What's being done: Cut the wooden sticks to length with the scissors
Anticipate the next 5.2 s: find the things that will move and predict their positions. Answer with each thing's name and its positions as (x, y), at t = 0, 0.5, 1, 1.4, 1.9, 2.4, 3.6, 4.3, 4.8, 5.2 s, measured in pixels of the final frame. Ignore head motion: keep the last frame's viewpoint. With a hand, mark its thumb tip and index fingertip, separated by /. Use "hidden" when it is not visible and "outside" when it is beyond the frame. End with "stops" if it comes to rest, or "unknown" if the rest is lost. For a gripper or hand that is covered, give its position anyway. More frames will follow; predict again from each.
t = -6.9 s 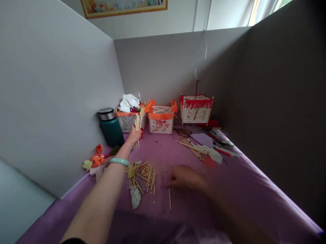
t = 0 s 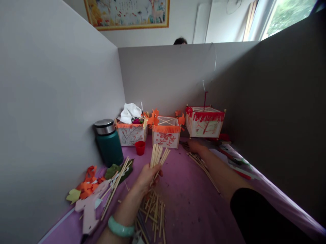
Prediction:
bundle of short wooden sticks: (157, 160) (155, 160) (155, 158) (156, 159) (155, 159) (154, 157) (152, 157) stops
scissors: hidden (186, 145) (185, 156) (183, 169) (184, 168) (184, 168) (181, 169) stops
left hand: (164, 162)/(160, 170) (162, 162)/(159, 171) (162, 161)/(158, 170) (164, 163)/(159, 172) (164, 165)/(159, 171) (163, 166)/(161, 164) (160, 165)/(156, 168) stops

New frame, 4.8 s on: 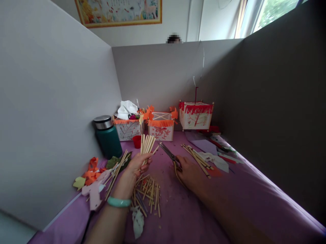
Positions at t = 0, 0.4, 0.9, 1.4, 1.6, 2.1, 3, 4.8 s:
bundle of short wooden sticks: (147, 147) (147, 147) (146, 147) (146, 147) (147, 147) (146, 147) (150, 150) (174, 148)
scissors: (174, 159) (174, 158) (174, 159) (173, 160) (173, 161) (173, 161) (174, 161) (186, 167)
right hand: (175, 165)/(175, 160) (175, 164)/(175, 160) (174, 165)/(176, 160) (174, 166)/(174, 164) (174, 165)/(175, 163) (174, 165)/(174, 163) (177, 167)/(176, 163) (165, 146)/(163, 151)

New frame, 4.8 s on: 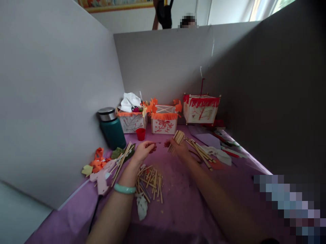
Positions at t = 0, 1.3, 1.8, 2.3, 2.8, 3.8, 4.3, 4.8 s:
bundle of short wooden sticks: (177, 140) hidden (170, 169) (169, 164) (161, 157) (136, 154) (157, 150) (167, 152)
left hand: (158, 144)/(156, 145) (186, 220)/(185, 215) outside/(203, 220) outside/(205, 220) outside/(205, 220) (202, 232)/(203, 218) outside/(203, 224) outside/(213, 237)

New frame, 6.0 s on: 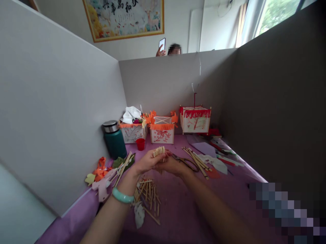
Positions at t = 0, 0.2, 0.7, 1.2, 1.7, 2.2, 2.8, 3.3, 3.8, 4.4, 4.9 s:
bundle of short wooden sticks: (159, 153) (150, 150) (150, 153) (153, 151) (154, 153) (146, 151) (147, 147) (147, 150) stops
scissors: (183, 161) (183, 161) (183, 161) (183, 161) (183, 161) (173, 156) (177, 156) (174, 155) (171, 158) stops
left hand: (169, 155)/(171, 158) (158, 148)/(161, 151) (157, 154)/(159, 154) (153, 153)/(153, 153) (162, 158)/(159, 153) (155, 151)/(155, 148) (156, 146)/(156, 141) (157, 150)/(157, 145) (158, 150)/(158, 147) (157, 151)/(158, 147) (157, 151)/(155, 148)
right hand: (151, 166)/(150, 162) (152, 166)/(151, 161) (154, 165)/(153, 169) (153, 157)/(154, 157) (157, 152)/(159, 154) (167, 151)/(168, 155) (176, 155)/(177, 154) (169, 164)/(171, 152) (168, 165)/(170, 154) (168, 164)/(169, 159) (169, 165)/(170, 154)

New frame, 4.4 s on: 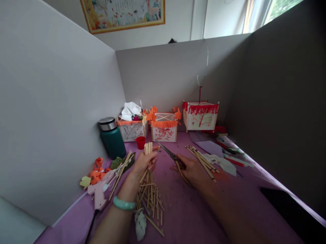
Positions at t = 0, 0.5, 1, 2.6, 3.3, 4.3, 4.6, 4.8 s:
bundle of short wooden sticks: (148, 151) (148, 151) (147, 151) (135, 152) (154, 149) (156, 150) (154, 150) (154, 151)
left hand: (160, 152)/(160, 147) (160, 151)/(157, 147) (160, 152)/(158, 147) (143, 146)/(143, 153) (163, 146)/(160, 147) (165, 153)/(161, 155) (163, 152)/(161, 151) (163, 153)/(161, 151)
right hand: (172, 165)/(172, 159) (172, 166)/(173, 154) (171, 166)/(172, 162) (181, 167)/(178, 163) stops

